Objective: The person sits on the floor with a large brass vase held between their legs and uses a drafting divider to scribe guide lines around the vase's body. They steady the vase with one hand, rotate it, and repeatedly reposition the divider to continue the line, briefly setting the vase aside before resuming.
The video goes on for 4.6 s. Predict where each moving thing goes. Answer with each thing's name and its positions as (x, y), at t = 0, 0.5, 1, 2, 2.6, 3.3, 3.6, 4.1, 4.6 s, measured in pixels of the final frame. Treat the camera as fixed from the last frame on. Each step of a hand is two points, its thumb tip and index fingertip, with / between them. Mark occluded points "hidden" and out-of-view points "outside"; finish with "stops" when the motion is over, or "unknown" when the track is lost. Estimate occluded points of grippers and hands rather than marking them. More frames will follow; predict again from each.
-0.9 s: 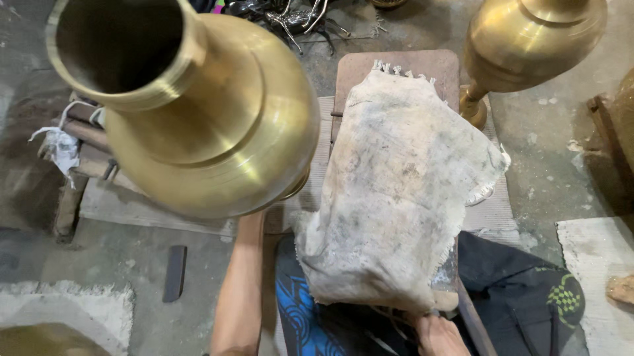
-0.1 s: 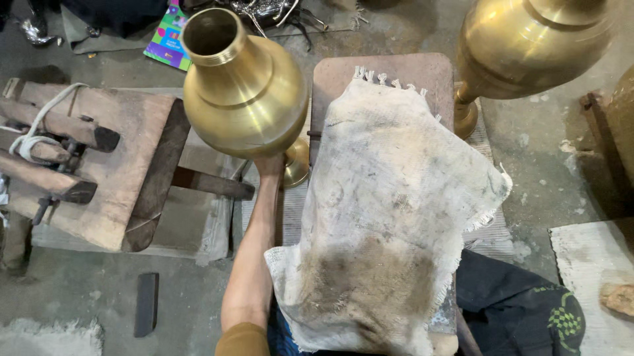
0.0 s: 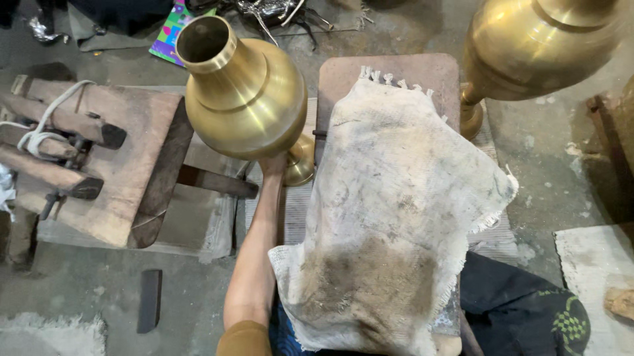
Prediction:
large plain brass vase: (530, 53) (530, 53) (530, 53) (523, 68) (631, 258) (408, 208) (397, 213) (394, 243) (394, 224)
left hand: (295, 112)/(284, 100) (298, 138)/(287, 130) (408, 228)/(389, 173) (414, 227)/(395, 176) (415, 226)/(396, 176) (363, 285)/(306, 177) (398, 296)/(299, 188) (410, 297)/(277, 208) (415, 325)/(311, 255)
right hand: (410, 331)/(402, 302) (420, 339)/(412, 313) (516, 145)/(536, 118) (478, 65)/(540, 20) (633, 190)/(627, 172) (376, 285)/(375, 269) (372, 318)/(378, 273) outside/(538, 352) outside

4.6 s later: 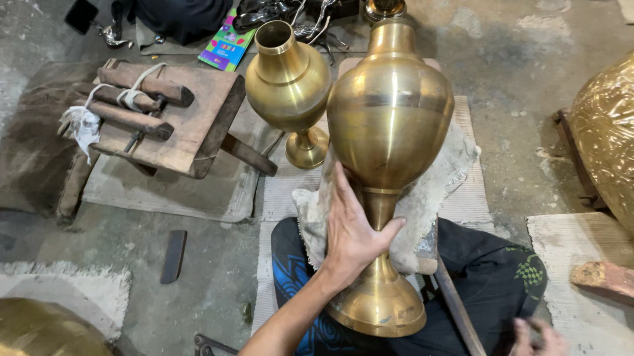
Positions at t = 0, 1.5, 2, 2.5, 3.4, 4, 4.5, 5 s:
large plain brass vase: (388, 140) (387, 153) (387, 152) (386, 153) (380, 149) (380, 152) (382, 154) (383, 158)
black metal drafting divider: (535, 334) (494, 172) (486, 172) (484, 174) (472, 167) (475, 166) (439, 152) (417, 147)
left hand: (401, 221)/(331, 162) (425, 160)/(369, 87) (426, 159)/(370, 88) (426, 159)/(367, 88) (426, 168)/(363, 91) (429, 158)/(436, 151) (425, 156)/(436, 142) (420, 198)/(316, 138)
right hand: (517, 298)/(530, 301) (463, 180)/(487, 126) (461, 179)/(481, 128) (459, 180)/(478, 128) (467, 177)/(430, 146) (414, 184)/(376, 108) (440, 162)/(399, 136) (465, 137)/(403, 155)

